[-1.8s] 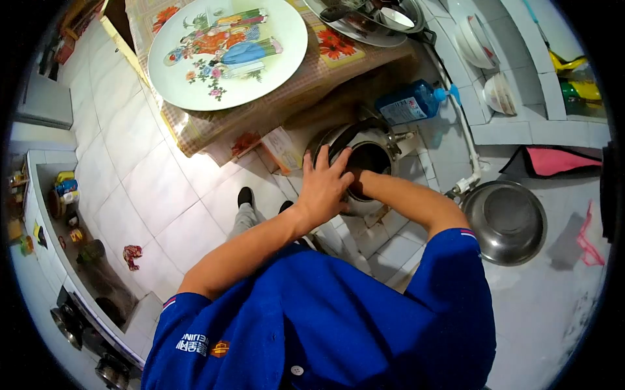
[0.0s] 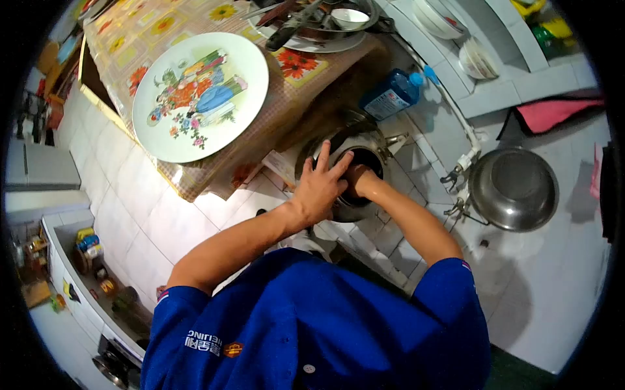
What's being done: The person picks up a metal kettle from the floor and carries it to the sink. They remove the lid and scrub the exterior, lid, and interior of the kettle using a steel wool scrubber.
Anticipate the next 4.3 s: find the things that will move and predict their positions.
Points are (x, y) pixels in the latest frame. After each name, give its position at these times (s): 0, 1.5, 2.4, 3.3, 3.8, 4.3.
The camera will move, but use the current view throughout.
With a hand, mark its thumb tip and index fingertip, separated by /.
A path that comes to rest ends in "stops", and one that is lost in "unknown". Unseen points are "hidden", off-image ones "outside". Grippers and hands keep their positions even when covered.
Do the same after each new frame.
stainless steel kettle with black handle: (347, 174) (365, 185) (366, 176) (358, 169) stops
left hand: (329, 213)/(342, 188) (329, 196)/(331, 190) (348, 187)/(309, 158) (328, 181)/(301, 157) (327, 189)/(304, 159) (327, 189)/(307, 164)
right hand: (346, 188)/(342, 174) (317, 188)/(312, 169) (325, 188)/(321, 181) (335, 192)/(336, 189) (337, 193)/(340, 191) (329, 185)/(332, 181)

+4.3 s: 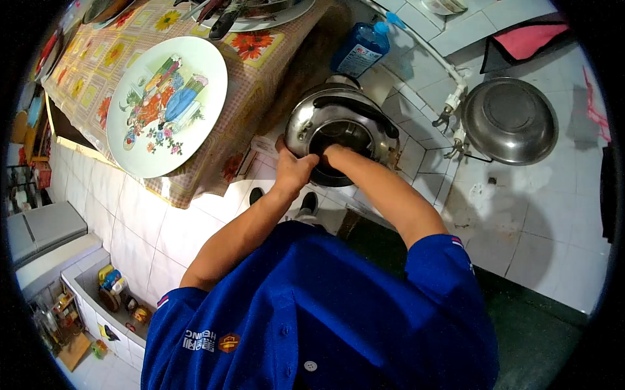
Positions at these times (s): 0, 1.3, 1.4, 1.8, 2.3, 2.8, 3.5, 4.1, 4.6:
stainless steel kettle with black handle: (342, 135) (339, 129) (337, 131) (337, 138) (328, 132) (339, 140) (235, 246) (149, 339) (135, 360)
left hand: (316, 158)/(291, 139) (315, 157)/(291, 143) (315, 158)/(294, 145) (317, 172)/(328, 149) (312, 164)/(316, 153) (345, 167)/(346, 155) (264, 237)/(263, 224) (147, 327)/(144, 318) (144, 355)/(144, 354)
right hand: (320, 154)/(323, 150) (332, 171)/(330, 154) (339, 184)/(336, 167) (339, 186)/(336, 183) (342, 183)/(336, 179) (343, 192)/(339, 185) (282, 283)/(273, 286) (173, 343)/(168, 348) (139, 351)/(139, 355)

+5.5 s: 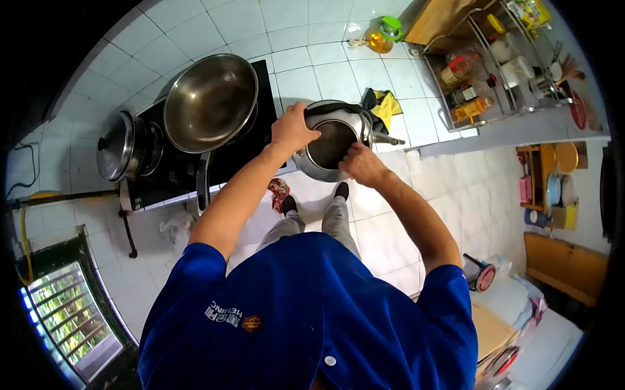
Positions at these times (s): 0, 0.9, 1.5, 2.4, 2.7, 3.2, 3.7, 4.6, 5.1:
stainless steel kettle with black handle: (332, 140) (347, 119) (353, 120) stops
left hand: (317, 135)/(303, 109) (342, 111)/(340, 79) (351, 120)/(353, 89) stops
right hand: (351, 175)/(350, 169) (364, 146)/(363, 146) (328, 147)/(327, 143) (305, 139)/(300, 138) (334, 141)/(334, 137) (335, 146)/(336, 141) (326, 146)/(324, 144) (323, 134)/(321, 130) (323, 123)/(322, 118)

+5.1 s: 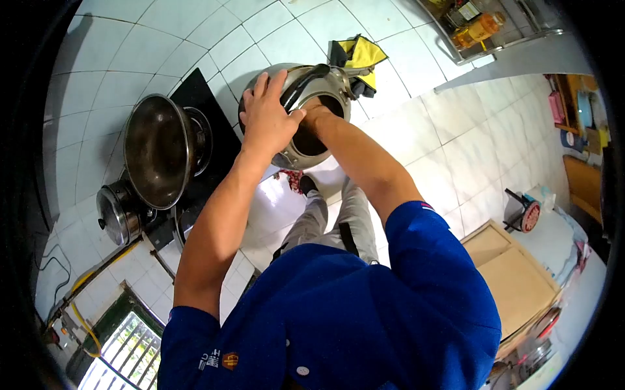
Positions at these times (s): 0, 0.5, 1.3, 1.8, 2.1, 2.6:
left hand: (299, 114)/(282, 74) (293, 112)/(273, 75) (294, 114)/(277, 77) (285, 109)/(263, 76) stops
right hand: (288, 110)/(286, 102) (262, 133)/(257, 130) (271, 116)/(271, 109) (293, 137)/(291, 133) (269, 121)/(266, 122) (300, 109)/(296, 99)

